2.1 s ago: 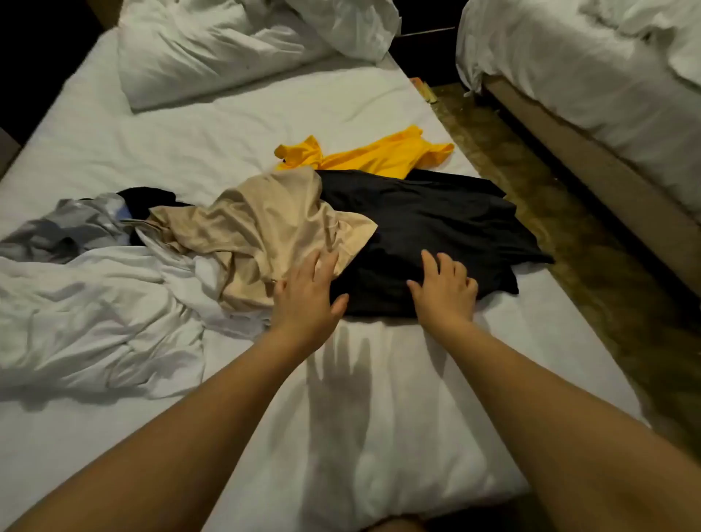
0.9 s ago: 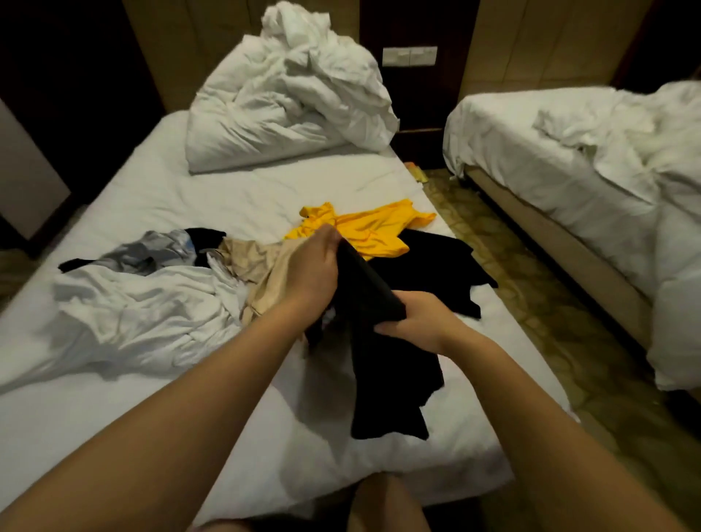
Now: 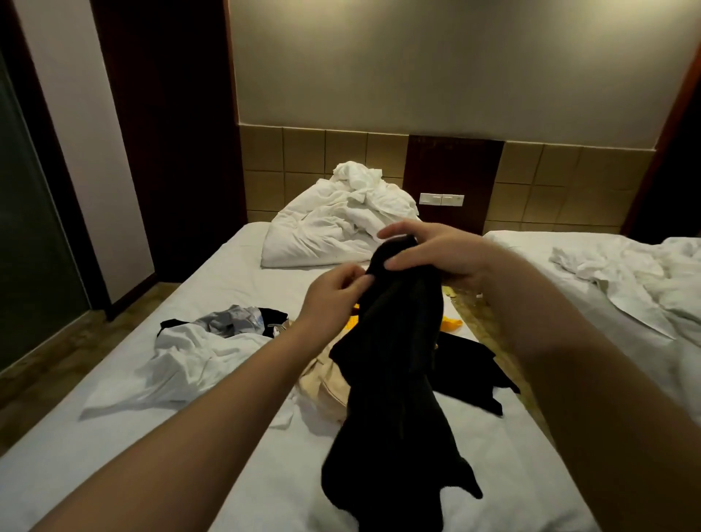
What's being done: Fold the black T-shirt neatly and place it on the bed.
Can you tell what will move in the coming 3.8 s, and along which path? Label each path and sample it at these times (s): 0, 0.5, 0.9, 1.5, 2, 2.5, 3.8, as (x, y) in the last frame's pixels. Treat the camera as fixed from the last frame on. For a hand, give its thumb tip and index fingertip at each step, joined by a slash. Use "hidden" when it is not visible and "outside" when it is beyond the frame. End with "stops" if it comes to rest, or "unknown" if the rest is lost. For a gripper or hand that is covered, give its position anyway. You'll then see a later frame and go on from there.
black printed T-shirt: (394, 384) (350, 370) (378, 395) (357, 418) (336, 386) (376, 395) (346, 306)
left hand: (369, 274)/(372, 286) (295, 246)/(303, 262) (353, 284)/(347, 276) (357, 296)/(378, 289) (333, 277)/(333, 244) (371, 288)/(371, 283) (226, 165)/(221, 163)
right hand: (384, 267)/(372, 243) (420, 301)/(413, 291) (383, 270)/(377, 251) (402, 296)/(388, 303) (378, 328)/(375, 322) (366, 279)/(361, 281) (433, 85)/(435, 89)

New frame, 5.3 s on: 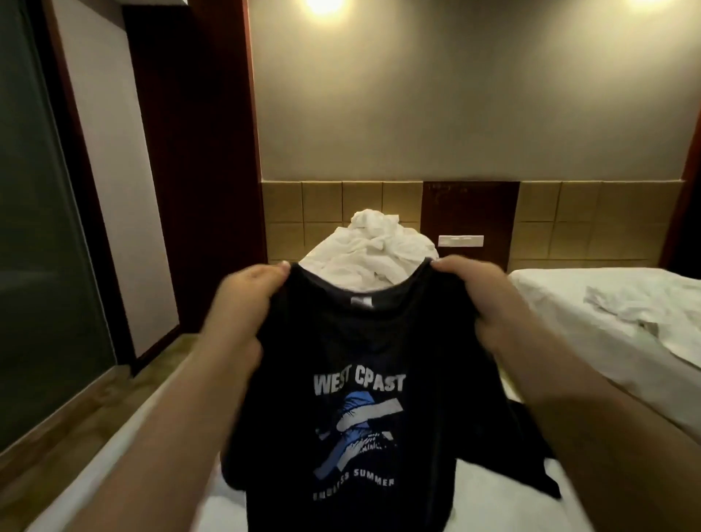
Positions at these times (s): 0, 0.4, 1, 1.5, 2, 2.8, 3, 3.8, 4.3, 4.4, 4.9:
black printed T-shirt: (359, 406) (395, 517) outside (365, 514) (359, 382) (387, 384) (384, 395) (400, 412) (364, 331) (395, 343) (383, 368)
left hand: (295, 261)/(304, 272) (367, 366)/(375, 372) (391, 381)/(380, 368) (371, 372)/(388, 367) (366, 248)/(380, 233) (347, 291)/(346, 310) (359, 337)/(343, 350) (322, 325)/(329, 339) (296, 225)/(302, 240) (281, 190)/(288, 208) (276, 237)/(286, 255)
right hand: (424, 265)/(424, 269) (390, 367)/(384, 379) (391, 403)/(364, 384) (375, 361)/(383, 333) (383, 233)/(376, 242) (402, 185)/(400, 200) (404, 189)/(402, 203) (453, 237)/(453, 244) (472, 187)/(472, 187) (476, 169)/(475, 172) (454, 208)/(451, 211)

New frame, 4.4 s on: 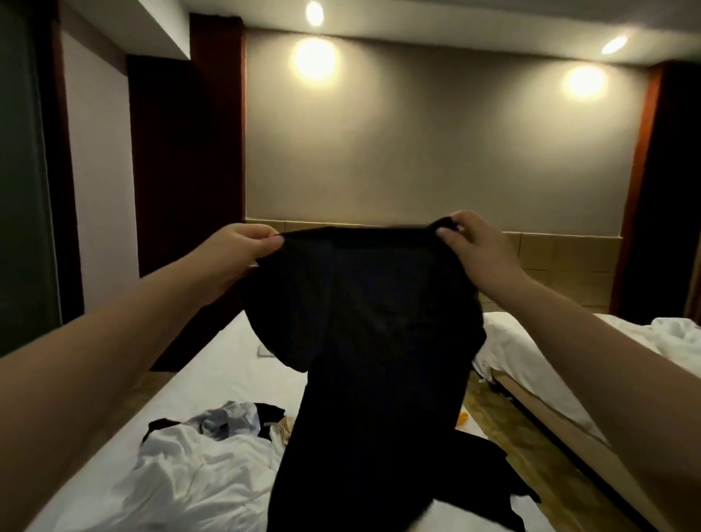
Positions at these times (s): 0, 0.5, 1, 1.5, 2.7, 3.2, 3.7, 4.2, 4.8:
black printed T-shirt: (372, 367) (360, 388) (341, 396) (363, 412) (367, 396) (361, 408) (366, 413) (360, 370) (344, 354)
left hand: (285, 237)/(289, 252) (276, 275)/(283, 290) (271, 277)/(278, 292) (268, 292)/(274, 305) (282, 290)/(281, 285) (265, 330)/(269, 329) (277, 309)/(274, 307) (295, 272)/(292, 272) (271, 336)/(271, 334)
right hand: (437, 229)/(437, 230) (421, 258)/(418, 260) (420, 277)/(413, 287) (396, 336)/(399, 325) (411, 299)/(413, 292) (418, 330)/(415, 326) (417, 302)/(414, 302) (390, 261)/(386, 263) (384, 335)/(384, 326)

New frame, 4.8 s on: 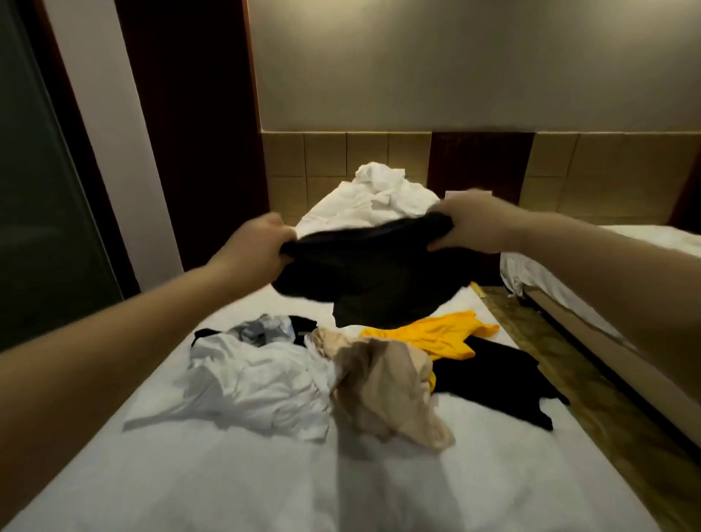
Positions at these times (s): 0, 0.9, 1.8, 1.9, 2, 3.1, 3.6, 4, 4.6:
black printed T-shirt: (375, 269) (381, 478) outside outside outside (380, 461) (376, 453) (376, 448) (377, 436)
left hand: (295, 246)/(294, 244) outside (317, 468)/(304, 495) (323, 438)/(312, 460) (328, 412)/(320, 431) (335, 371)/(328, 372) (336, 365)/(333, 363) (339, 363)/(340, 362) (334, 349)/(334, 350)
right hand: (425, 243)/(425, 232) outside (385, 465)/(397, 494) (378, 432)/(388, 456) (373, 405)/(381, 427) (346, 363)/(350, 354) (354, 361)/(360, 355) (393, 368)/(397, 367) (397, 350)/(400, 346)

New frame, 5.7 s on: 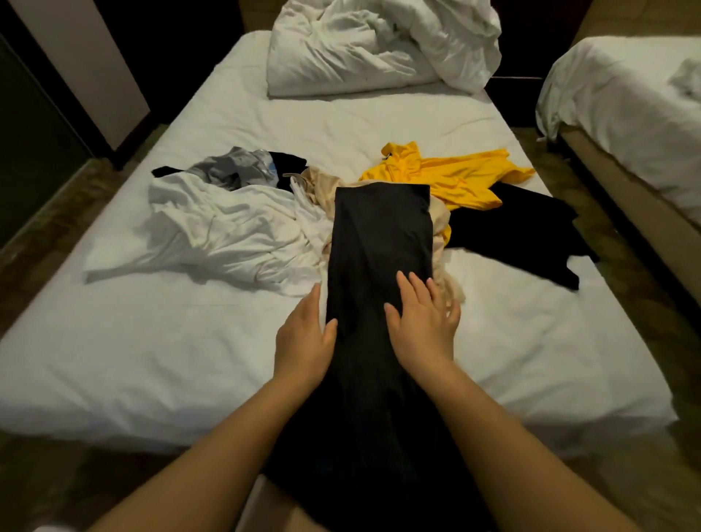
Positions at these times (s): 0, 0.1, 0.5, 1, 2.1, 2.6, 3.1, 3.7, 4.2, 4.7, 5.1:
black printed T-shirt: (372, 356) (372, 356) (372, 356) (377, 361) (382, 357) (380, 354) (375, 346) (377, 342) (377, 345) (375, 366) (377, 349)
left hand: (334, 315)/(314, 278) (334, 349)/(313, 309) (306, 458)/(267, 423) (295, 461)/(271, 420) (326, 483)/(367, 448) (334, 509)/(372, 453) (341, 515)/(359, 451) (330, 506)/(355, 467) (313, 504)/(339, 434) outside/(336, 466) (325, 507)/(340, 473)
right hand: (390, 299)/(403, 266) (389, 333)/(403, 295) (369, 509)/(388, 435) outside/(373, 478) outside/(385, 507) (383, 482)/(376, 446) (297, 458)/(318, 438) (326, 425)/(339, 423) (373, 414)/(386, 381) outside/(364, 488) (405, 523)/(387, 480)

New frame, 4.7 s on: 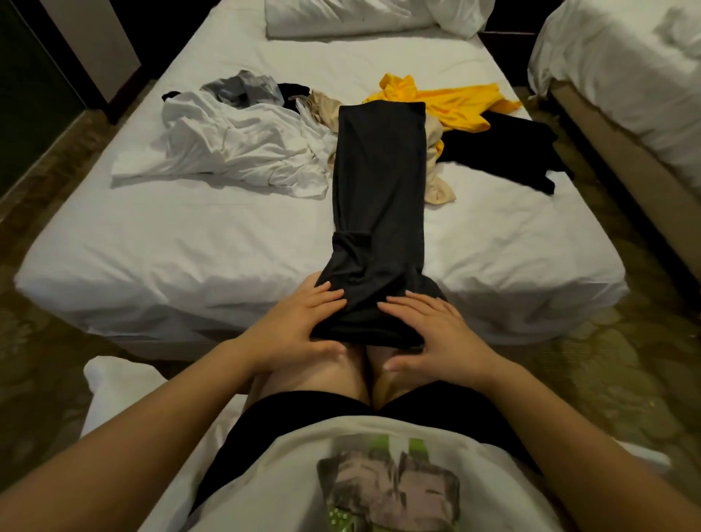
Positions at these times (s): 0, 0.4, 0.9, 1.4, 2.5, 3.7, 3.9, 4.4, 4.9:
black printed T-shirt: (379, 225) (381, 222) (387, 240) (390, 253) (378, 212) (380, 206) (381, 207) (377, 251) (377, 258)
left hand: (348, 349)/(349, 294) (342, 316)/(352, 300) (346, 324)/(334, 324) (344, 324)/(338, 331) (335, 172)/(338, 180) (347, 260)/(330, 241) (335, 258)/(327, 244) (340, 307)/(339, 296) (317, 305)/(320, 299)
right hand: (383, 361)/(373, 298) (405, 324)/(390, 300) (426, 321)/(421, 317) (445, 316)/(442, 320) (402, 173)/(417, 169) (422, 264)/(434, 250) (427, 262)/(431, 241) (428, 320)/(420, 299) (429, 319)/(428, 310)

